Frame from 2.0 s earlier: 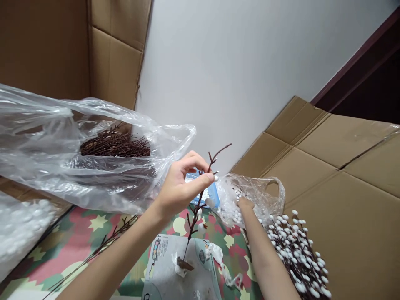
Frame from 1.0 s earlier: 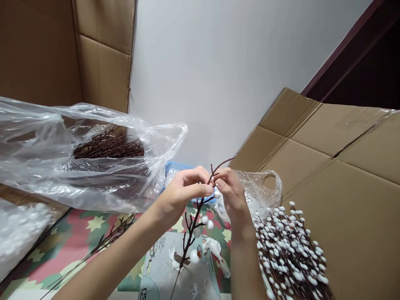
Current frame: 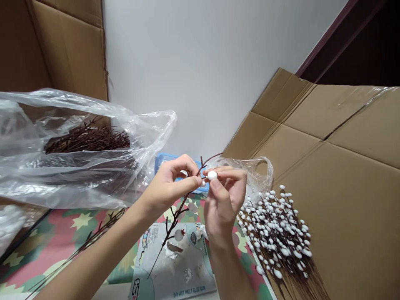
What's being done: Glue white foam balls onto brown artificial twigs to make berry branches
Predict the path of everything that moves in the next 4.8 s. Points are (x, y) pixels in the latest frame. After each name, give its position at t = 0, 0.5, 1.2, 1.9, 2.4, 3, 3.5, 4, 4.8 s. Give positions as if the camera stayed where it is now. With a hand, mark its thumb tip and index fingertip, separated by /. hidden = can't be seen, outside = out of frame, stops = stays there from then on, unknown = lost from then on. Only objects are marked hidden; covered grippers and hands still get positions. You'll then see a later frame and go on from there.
brown artificial twig: (183, 203) (173, 204) (171, 204) (169, 201) (159, 182) (153, 175) (181, 198) (176, 203) (183, 204)
white foam ball with star cap: (212, 175) (205, 176) (203, 176) (196, 176) (179, 165) (170, 161) (198, 191) (200, 193) (202, 194)
left hand: (204, 180)/(197, 184) (199, 178)/(193, 182) (200, 176)/(193, 181) (194, 165)/(193, 171) (178, 153)/(175, 161) (172, 147)/(166, 155) (205, 177)/(196, 183) (209, 179)/(196, 185) (206, 177)/(199, 184)
right hand: (211, 177)/(218, 178) (206, 178)/(210, 176) (203, 176)/(207, 177) (196, 181)/(200, 178) unknown

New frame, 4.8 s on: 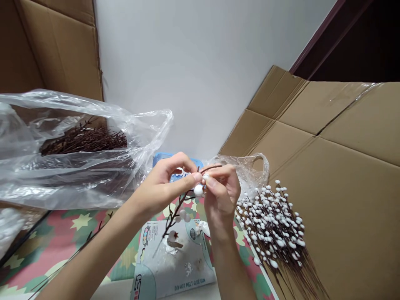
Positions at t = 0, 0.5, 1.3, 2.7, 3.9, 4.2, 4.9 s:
brown artificial twig: (181, 201) (194, 192) (162, 219) (168, 219) stops
white foam ball with star cap: (199, 190) (214, 174) (171, 186) (175, 193) stops
white foam ball: (206, 178) (224, 159) (173, 178) (182, 189) stops
brown glue applicator strip: (175, 243) (175, 243) (175, 243) (176, 243) (186, 233) (188, 227) (186, 228)
left hand: (203, 173)/(196, 181) (159, 167)/(172, 177) (132, 293)/(140, 291) (144, 269)/(151, 271) stops
right hand: (206, 178)/(208, 179) (224, 159)/(229, 162) (182, 233)/(184, 231) (182, 247)/(180, 246) (191, 239)/(191, 237) (193, 233)/(194, 229) (191, 233)/(192, 229)

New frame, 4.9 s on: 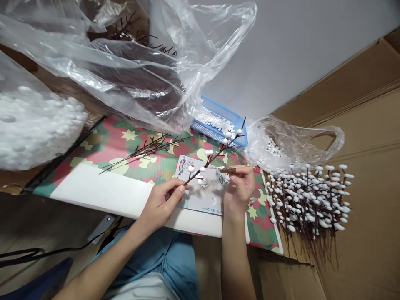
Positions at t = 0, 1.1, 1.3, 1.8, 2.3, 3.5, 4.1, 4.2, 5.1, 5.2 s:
white foam ball with star cap: (229, 134) (228, 134) hidden hidden hidden hidden (236, 138) stops
white foam ball: (239, 132) (239, 131) hidden hidden hidden hidden (248, 137) (250, 138) stops
brown glue applicator strip: (227, 170) (226, 170) (232, 169) (239, 172) (235, 171) (241, 171) (250, 171) (248, 170) (243, 168) (242, 168)
right hand: (232, 176)/(234, 173) (232, 176)/(233, 173) (236, 176)/(239, 174) (241, 178)/(244, 175) (239, 176)/(241, 173) (244, 177)/(246, 174) (253, 178)/(257, 175) (252, 177)/(256, 173) (248, 174)/(249, 171) (247, 173)/(248, 171)

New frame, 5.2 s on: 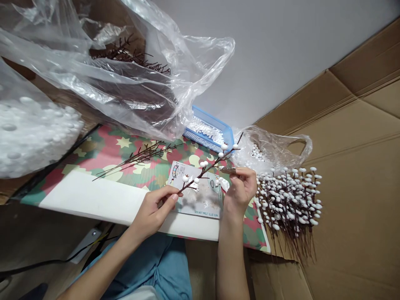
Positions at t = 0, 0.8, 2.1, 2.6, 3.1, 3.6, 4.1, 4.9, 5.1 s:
brown artificial twig: (208, 167) (210, 171) (210, 172) (210, 172) (211, 172) (211, 173) (208, 170) (199, 162) (198, 161)
white foam ball with star cap: (224, 147) (227, 150) (228, 151) (228, 152) (229, 152) (229, 152) (226, 147) (214, 135) (212, 134)
white foam ball: (236, 147) (237, 150) (239, 151) (239, 152) (240, 153) (240, 153) (237, 146) (223, 131) (221, 130)
brown glue applicator strip: (229, 171) (248, 167) (248, 166) (260, 161) (256, 160) (255, 160) (222, 172) (197, 185) (199, 185)
right hand: (233, 176)/(234, 173) (252, 174)/(255, 171) (253, 173)/(255, 169) (266, 168)/(270, 166) (262, 167)/(264, 164) (260, 166)/(262, 163) (228, 174)/(227, 173) (202, 187)/(200, 189) (211, 188)/(209, 186)

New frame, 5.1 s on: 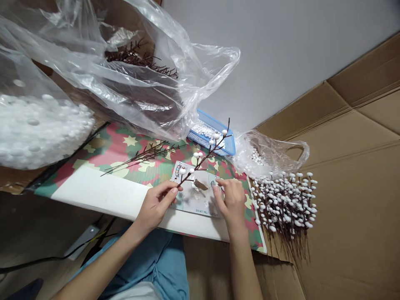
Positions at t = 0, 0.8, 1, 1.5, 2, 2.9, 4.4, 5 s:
brown artificial twig: (201, 162) (202, 152) (203, 156) (201, 156) (191, 154) (317, 85) (318, 90) (314, 91)
white foam ball with star cap: (216, 136) (210, 119) (210, 122) (202, 122) (190, 117) outside outside outside
white foam ball: (224, 133) (218, 111) (218, 115) (206, 114) (239, 90) outside outside outside
white foam ball: hidden hidden hidden hidden hidden (310, 114) (293, 112) (294, 111)
left hand: (178, 188)/(181, 192) (190, 191)/(191, 194) (187, 190)/(189, 182) (203, 182)/(201, 182) (190, 175)/(186, 179) (308, 112)/(288, 114) (287, 120)/(282, 124) (286, 122)/(281, 126)
right hand: (213, 188)/(210, 186) (182, 201)/(177, 202) (186, 204)/(184, 210) (189, 210)/(188, 218) (222, 131)/(220, 134) (310, 117)/(310, 120) (290, 125)/(296, 129) (291, 123)/(297, 128)

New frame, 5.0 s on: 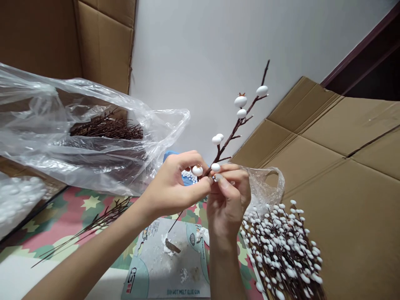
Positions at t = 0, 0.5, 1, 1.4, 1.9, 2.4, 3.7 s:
brown artificial twig: (221, 152) (195, 139) (178, 135) (166, 136) (163, 136) (180, 143) (203, 155)
white foam ball with star cap: (241, 101) (195, 81) (172, 86) (160, 81) (157, 81) (180, 99) (216, 122)
white foam ball: (262, 91) (204, 65) (170, 72) (156, 65) (151, 64) (177, 86) (228, 116)
white foam ball: (216, 167) (204, 154) (184, 159) (172, 160) (166, 160) (180, 172) hidden
left hand: (210, 178)/(203, 185) (199, 158)/(186, 166) (177, 140)/(182, 143) (177, 142)/(174, 143) (174, 141)/(169, 145) (187, 153)/(185, 157) (205, 170)/(195, 176)
right hand: (218, 177)/(218, 184) (188, 186)/(188, 190) (176, 186)/(178, 194) (182, 175)/(180, 181) (174, 175)/(177, 173) unknown

